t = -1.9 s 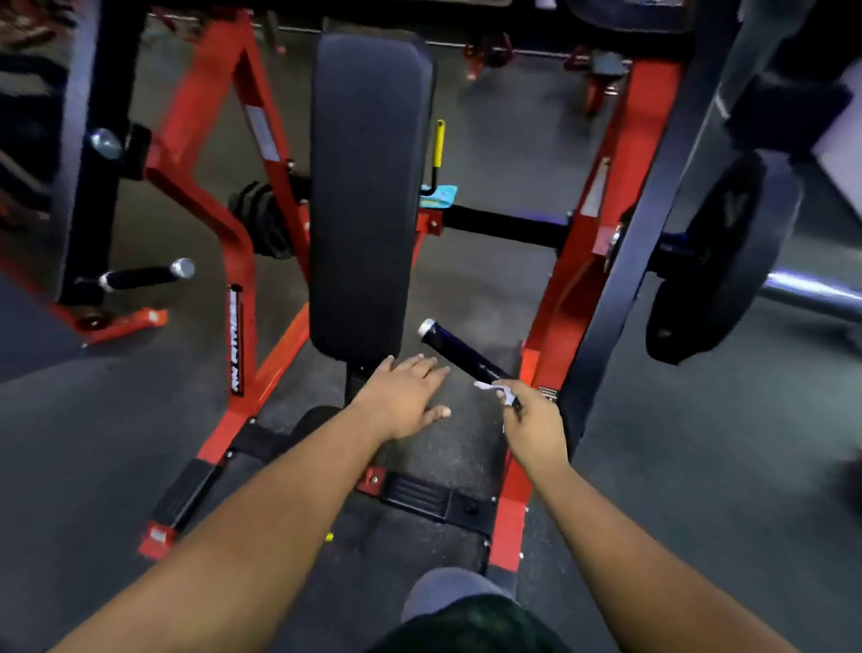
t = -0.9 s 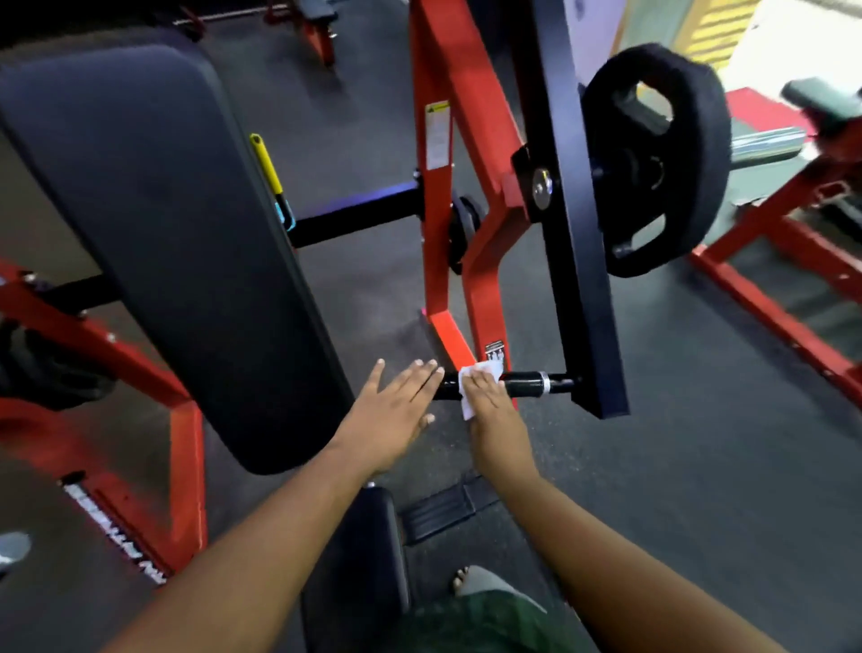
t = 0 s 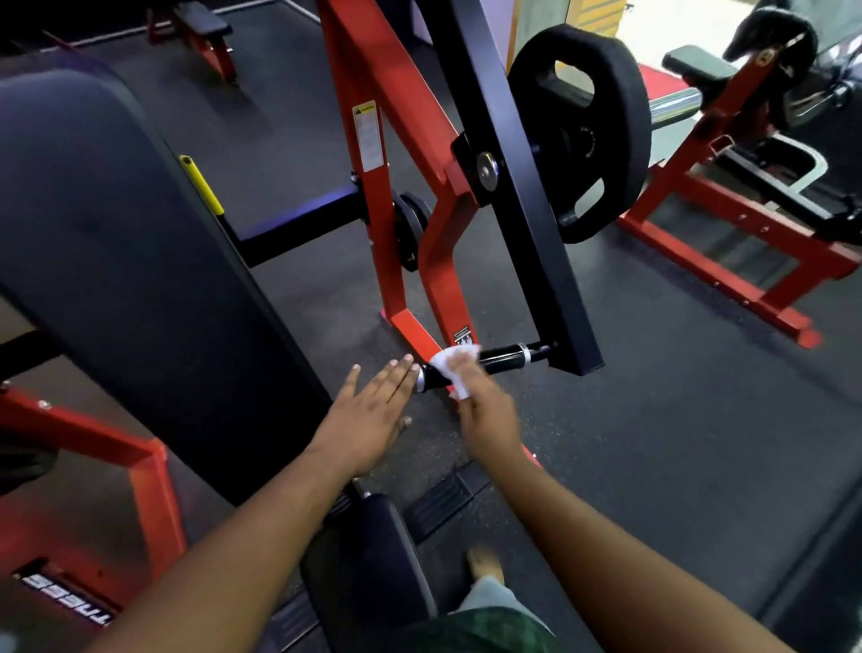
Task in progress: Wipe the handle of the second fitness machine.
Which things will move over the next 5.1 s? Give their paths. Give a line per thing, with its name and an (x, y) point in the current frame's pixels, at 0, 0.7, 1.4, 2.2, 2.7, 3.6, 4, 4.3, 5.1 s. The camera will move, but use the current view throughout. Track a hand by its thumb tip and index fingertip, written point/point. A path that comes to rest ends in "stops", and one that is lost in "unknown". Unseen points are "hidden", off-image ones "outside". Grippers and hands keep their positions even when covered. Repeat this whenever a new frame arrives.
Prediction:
white wet wipe: (454, 364) (509, 347) (506, 399) (476, 366) (475, 370) (479, 361) (506, 353) (456, 371) (440, 369)
left hand: (407, 413)/(411, 362) (424, 410)/(417, 357) (440, 393)/(430, 344) (448, 378)/(440, 347) (448, 377)/(439, 349) (440, 384)/(438, 342) (428, 385)/(431, 347) (415, 387)/(415, 351) (413, 400)/(402, 351)
right hand: (456, 381)/(436, 369) (520, 349)/(500, 335) (513, 392)/(498, 395) (528, 343)/(479, 346) (505, 337)/(476, 348) (480, 393)/(468, 354) (505, 377)/(493, 343) (462, 397)/(445, 374) (457, 404)/(429, 373)

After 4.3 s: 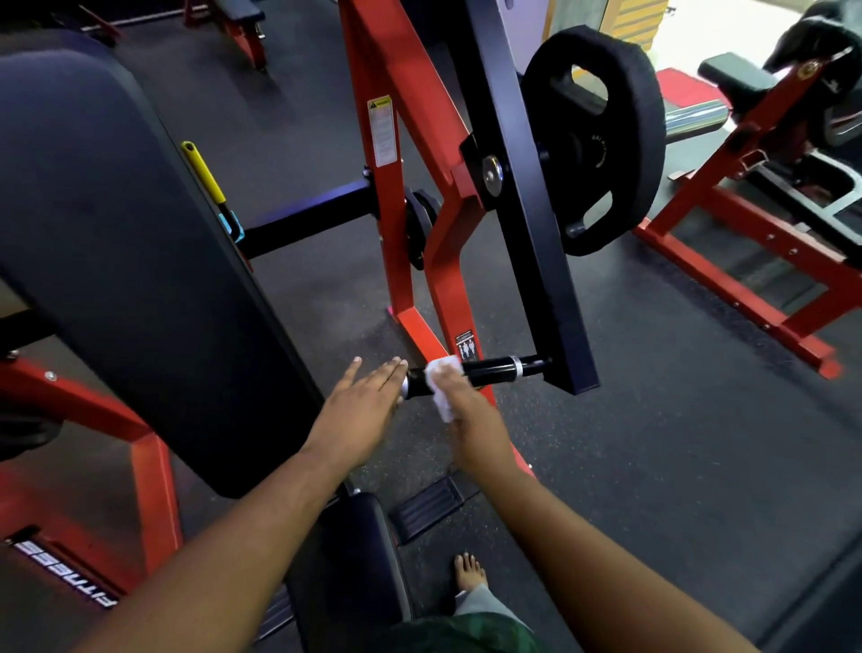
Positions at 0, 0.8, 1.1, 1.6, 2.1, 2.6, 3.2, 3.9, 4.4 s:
white wet wipe: (442, 380) (426, 377) (456, 350) (513, 357) (478, 362) (481, 350) (447, 377) (518, 364) (462, 402)
left hand: (398, 394)/(401, 357) (395, 407)/(389, 355) (395, 403)/(393, 352) (403, 396)/(404, 350) (403, 394)/(401, 348) (417, 392)/(415, 352) (401, 394)/(395, 347) stops
right hand: (445, 407)/(430, 382) (440, 414)/(415, 380) (459, 376)/(448, 349) (515, 370)/(506, 352) (479, 383)/(473, 358) (494, 351)/(481, 342) (460, 375)/(447, 364) (520, 374)/(516, 351) (468, 400)/(458, 389)

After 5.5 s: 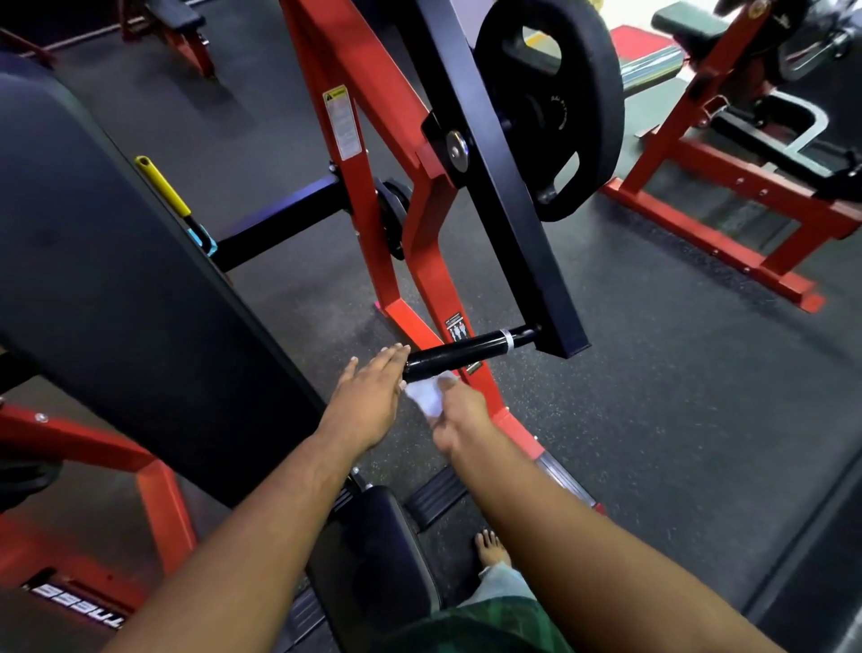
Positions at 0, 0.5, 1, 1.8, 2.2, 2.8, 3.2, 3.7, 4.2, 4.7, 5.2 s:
white wet wipe: (426, 394) (489, 343) (433, 338) (425, 356) (473, 328) (499, 335) (434, 361) (427, 368) (459, 359) (477, 367) (472, 351)
left hand: (396, 376)/(401, 339) (395, 377)/(400, 339) (386, 388)/(385, 351) (395, 387)/(390, 343) (402, 378)/(394, 342) (401, 376)/(394, 343) (402, 377)/(395, 343) (402, 376)/(394, 342) (429, 380)/(418, 354) (440, 374)/(423, 348) (439, 375)/(422, 348)
right hand: (434, 384)/(418, 379) (486, 359)/(477, 341) (437, 345)/(423, 326) (441, 390)/(411, 359) (475, 344)/(465, 323) (497, 347)/(488, 324) (441, 372)/(427, 347) (430, 387)/(414, 366) (458, 383)/(444, 354) (489, 355)/(485, 345) (516, 330)/(475, 332)

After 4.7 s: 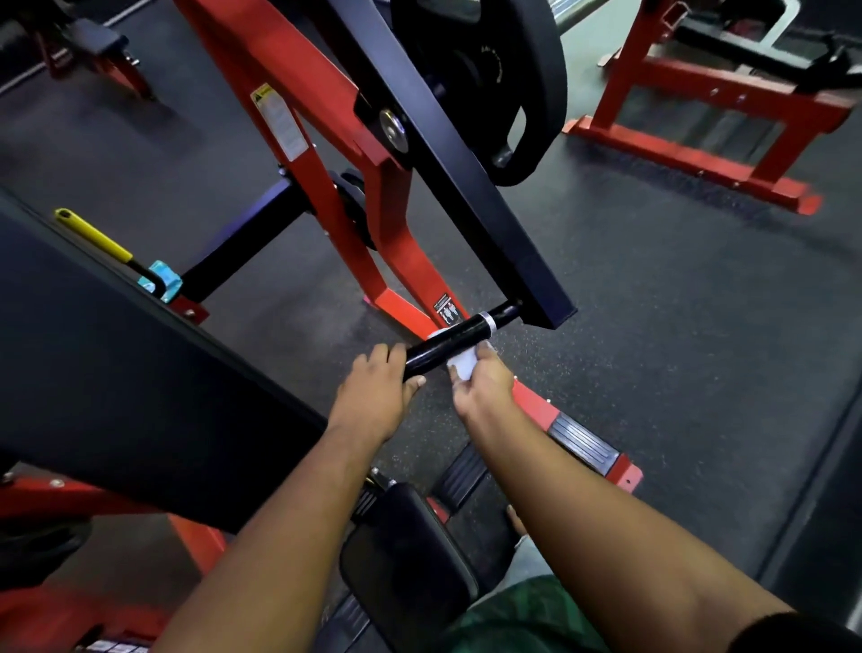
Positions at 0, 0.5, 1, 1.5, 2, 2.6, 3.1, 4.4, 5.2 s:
white wet wipe: (462, 358) (452, 344) (451, 382) (456, 318) (452, 322) (466, 326) (455, 363) (472, 328) (359, 448)
left hand: (422, 375)/(400, 351) (422, 376)/(400, 350) (420, 376)/(401, 349) (407, 378)/(389, 340) (379, 393)/(364, 350) (377, 396)/(366, 353) (375, 402)/(361, 355) (379, 407)/(363, 356) (358, 465)/(311, 432)
right hand: (472, 344)/(465, 333) (493, 312)/(452, 323) (446, 365)/(435, 370) (471, 321)/(464, 325) (451, 322)/(438, 307) (464, 328)/(451, 313) (466, 366)/(452, 343) (471, 328)/(467, 320) (343, 432)/(340, 447)

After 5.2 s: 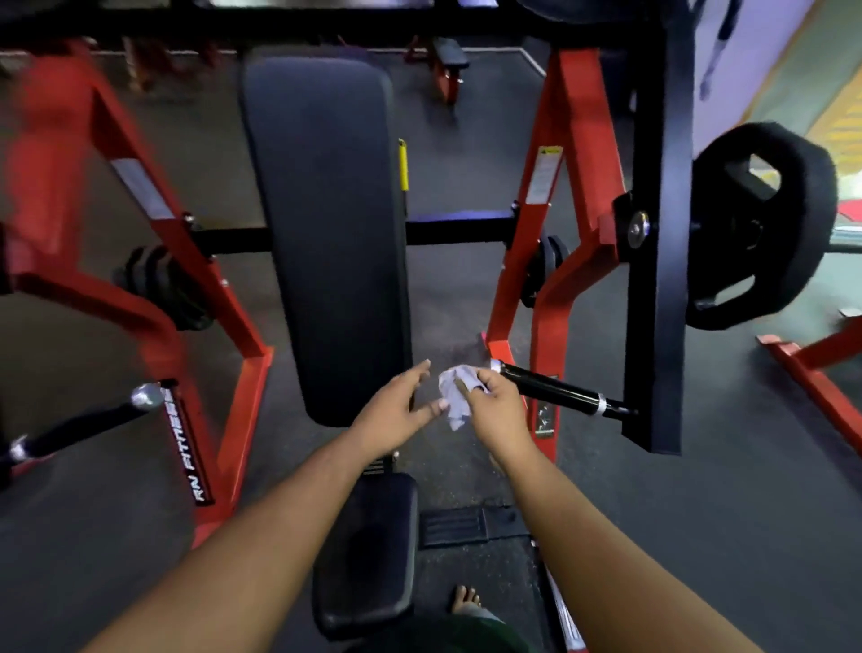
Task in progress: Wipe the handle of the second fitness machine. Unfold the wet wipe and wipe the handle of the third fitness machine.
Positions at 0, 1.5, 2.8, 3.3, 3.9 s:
white wet wipe: (458, 393) outside outside outside outside
left hand: (445, 405)/(428, 363) outside outside outside outside
right hand: (457, 375)/(448, 383) outside outside outside outside

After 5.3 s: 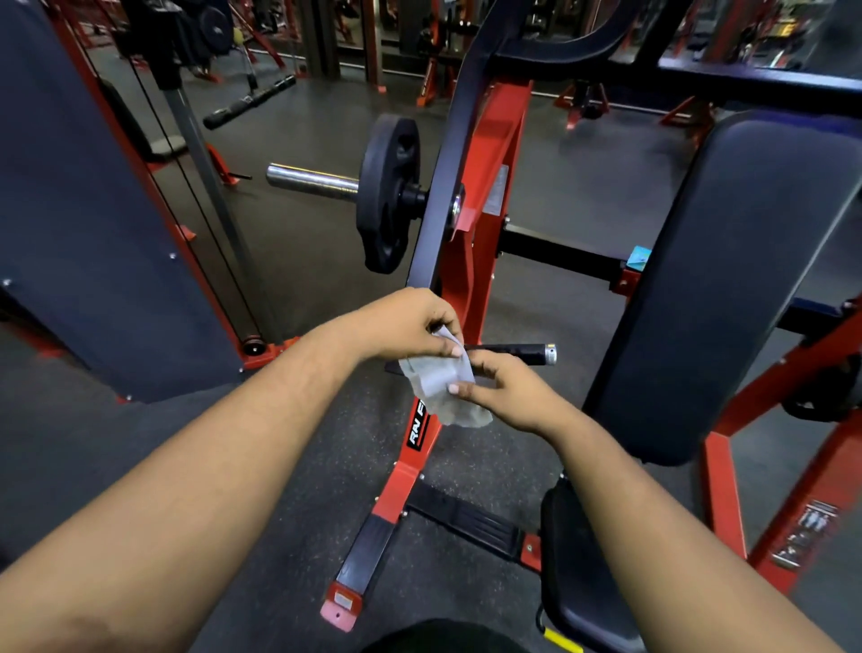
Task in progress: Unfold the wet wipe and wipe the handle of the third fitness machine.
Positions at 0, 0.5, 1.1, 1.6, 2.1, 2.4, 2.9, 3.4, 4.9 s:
white wet wipe: (444, 380) (444, 424) (424, 389) (417, 419) (466, 352) (538, 327) (471, 347) (515, 341) (514, 344)
left hand: (459, 351)/(456, 347) (434, 390)/(448, 411) (388, 348)/(411, 349) (416, 394)/(419, 391) (439, 343)/(441, 337) (447, 333)/(460, 310) (443, 315)/(463, 298) stops
right hand: (449, 388)/(447, 373) (449, 395)/(440, 396) (455, 370)/(436, 365) (424, 405)/(423, 403) (478, 356)/(470, 346) (547, 341)/(548, 320) (456, 367)/(461, 353) (499, 357)/(507, 343) (505, 368)/(514, 339)

